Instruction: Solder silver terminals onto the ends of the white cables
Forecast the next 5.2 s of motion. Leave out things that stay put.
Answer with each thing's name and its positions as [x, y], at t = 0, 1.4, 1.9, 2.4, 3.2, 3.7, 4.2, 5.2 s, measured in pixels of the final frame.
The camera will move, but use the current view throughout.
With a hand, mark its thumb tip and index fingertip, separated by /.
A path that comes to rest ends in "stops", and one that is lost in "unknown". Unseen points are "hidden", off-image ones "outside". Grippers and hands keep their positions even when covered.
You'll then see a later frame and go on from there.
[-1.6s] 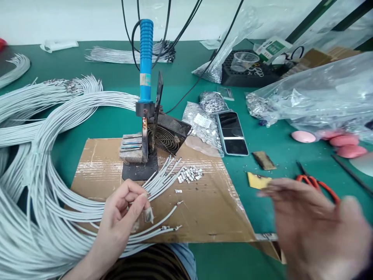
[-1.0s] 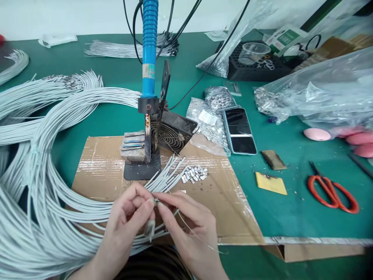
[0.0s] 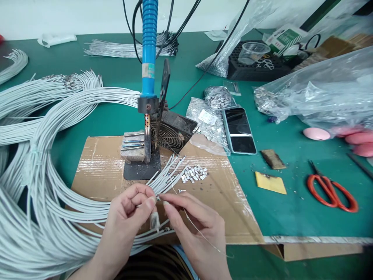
white cable: [138, 207] [141, 212] [141, 213] [143, 215] [138, 209] [129, 195] [132, 195] [133, 194]
thin solder wire: [199, 232] [204, 228] [212, 220] [204, 225] [235, 208] [225, 226] [211, 210] [190, 207]
small silver terminal: [182, 191] [182, 191] [182, 191] [182, 191] [182, 191] [183, 191] [174, 185] [154, 191]
left hand: [156, 192]/[153, 200] [160, 194]/[156, 204] [162, 197]/[155, 208] [166, 201]/[157, 214] [157, 199]/[148, 204] [145, 182]/[142, 187] [152, 185]/[145, 193] [154, 185]/[146, 195]
right hand: [164, 203]/[157, 195] [168, 204]/[164, 205] [180, 199]/[175, 198] [164, 205]/[159, 201] [193, 192]/[190, 194] [186, 191]/[184, 190] [174, 185]/[173, 185] [156, 190]/[151, 188]

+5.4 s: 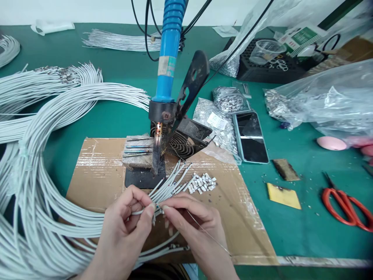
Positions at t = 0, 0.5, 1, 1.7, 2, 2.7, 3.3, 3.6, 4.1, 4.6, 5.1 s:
white cable: [137, 212] [139, 215] [140, 215] [135, 205] [134, 203] [135, 196] [136, 190] [135, 189] stops
thin solder wire: [207, 232] [212, 231] [212, 235] [193, 227] [193, 229] [194, 234] [192, 220] [191, 218] [193, 219] stops
small silver terminal: [160, 207] [163, 209] [162, 208] [157, 196] [156, 193] [156, 184] [156, 179] stops
left hand: [161, 204]/[152, 213] [160, 208]/[155, 215] [160, 209]/[155, 215] [152, 197]/[150, 204] [149, 194]/[148, 201] [152, 186]/[150, 194] [152, 181]/[151, 187] [151, 180]/[150, 186] stops
right hand: [163, 207]/[160, 207] [165, 203]/[162, 207] [166, 203]/[160, 205] [202, 212]/[194, 213] unknown

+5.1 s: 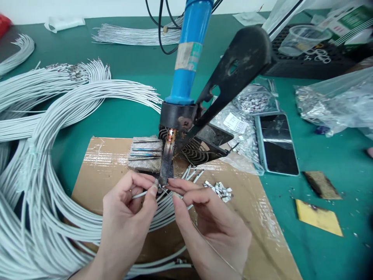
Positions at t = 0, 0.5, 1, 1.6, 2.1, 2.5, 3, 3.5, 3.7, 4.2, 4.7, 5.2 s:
right hand: [175, 197]/[178, 209] [175, 196]/[177, 208] [173, 196]/[176, 207] [173, 195]/[175, 205] [173, 195]/[175, 206] [173, 196]/[175, 207] [172, 195]/[175, 205] stops

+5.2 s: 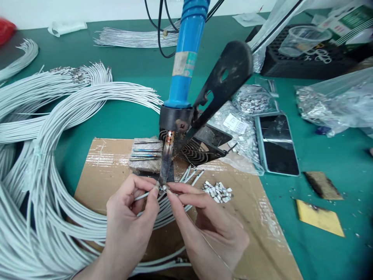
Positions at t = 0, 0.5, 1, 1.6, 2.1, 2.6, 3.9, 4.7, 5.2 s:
white cable: [141, 197] [141, 196] [142, 198] [141, 198] [142, 197] [141, 197] outside outside outside
thin solder wire: [204, 237] [204, 237] [205, 238] [204, 239] [205, 243] [205, 244] [225, 275] outside outside
small silver terminal: [164, 188] [164, 187] [165, 188] [163, 188] [163, 188] [163, 188] [175, 233] [182, 262] outside
left hand: [158, 188]/[157, 194] [160, 188]/[158, 195] [159, 188]/[158, 196] [156, 187]/[158, 196] [155, 187]/[157, 195] [154, 188]/[157, 195] [189, 256]/[167, 247] outside/[170, 274] [155, 262]/[164, 268]
right hand: [172, 195]/[173, 204] [172, 194]/[172, 203] [170, 195]/[172, 202] [171, 193]/[170, 201] [171, 193]/[169, 201] [171, 192]/[169, 200] [183, 222]/[182, 239] [188, 254]/[189, 275] [330, 264]/[251, 238]

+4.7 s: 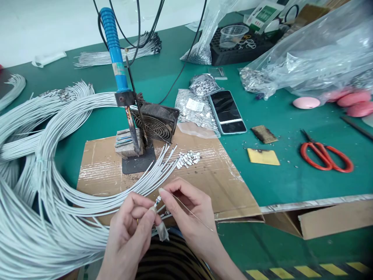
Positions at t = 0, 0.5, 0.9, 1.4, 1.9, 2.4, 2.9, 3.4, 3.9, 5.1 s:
white cable: [141, 219] [157, 230] [158, 220] [158, 220] [158, 220] [158, 220] [158, 220] hidden hidden hidden
white cable: hidden hidden hidden [116, 207] [127, 211] [143, 215] [132, 209] [134, 206] [136, 209] [140, 211]
thin solder wire: [192, 213] [240, 194] [231, 192] [237, 194] [234, 181] [228, 188] [226, 187] [194, 211] [198, 212] [195, 207]
small silver terminal: [159, 199] [186, 224] [183, 212] [183, 212] [183, 212] [183, 212] [183, 212] hidden hidden hidden
small silver terminal: hidden hidden hidden hidden hidden [195, 161] [194, 168] [150, 197] [154, 199] [156, 201]
left hand: [158, 202]/[153, 211] [148, 218]/[155, 219] [130, 209]/[135, 206] [118, 210]/[125, 207] unknown
right hand: [159, 190]/[164, 205] [249, 173]/[211, 179] [235, 175]/[205, 184] [231, 175]/[204, 185] [216, 163]/[205, 169] [196, 161]/[198, 162] [191, 171]/[195, 168] [155, 198]/[150, 195] [165, 193]/[154, 188] [156, 200]/[148, 198]

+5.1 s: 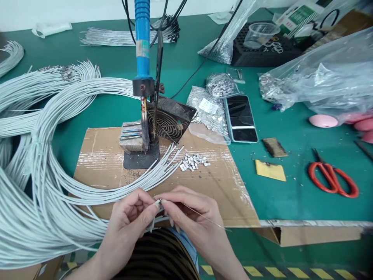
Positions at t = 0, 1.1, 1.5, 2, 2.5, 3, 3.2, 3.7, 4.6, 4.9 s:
white cable: [142, 212] [144, 217] [144, 211] [143, 209] [144, 210] [142, 208] [141, 205] [140, 203] [140, 195] [137, 187]
thin solder wire: [203, 216] [213, 221] [199, 248] [208, 217] [209, 224] [207, 239] [217, 222] [206, 208] [200, 203] [199, 205]
small silver terminal: [160, 203] [164, 209] [161, 202] [162, 198] [163, 201] [159, 195] [159, 194] [162, 192] [160, 187] [156, 177]
left hand: [160, 200]/[155, 215] [159, 206]/[157, 222] [159, 196]/[158, 210] [163, 197]/[156, 202] [163, 201]/[159, 206] [159, 192]/[155, 202] [158, 190]/[154, 199] [162, 194]/[156, 199] [160, 191]/[153, 193] [155, 180]/[148, 184]
right hand: [160, 202]/[152, 200] [165, 207]/[157, 210] [165, 207]/[157, 203] [168, 201]/[159, 194] [167, 199]/[157, 200] [170, 200]/[154, 190] [177, 191]/[168, 188] [165, 188]/[159, 187] [164, 183]/[156, 180] [183, 175]/[175, 171]

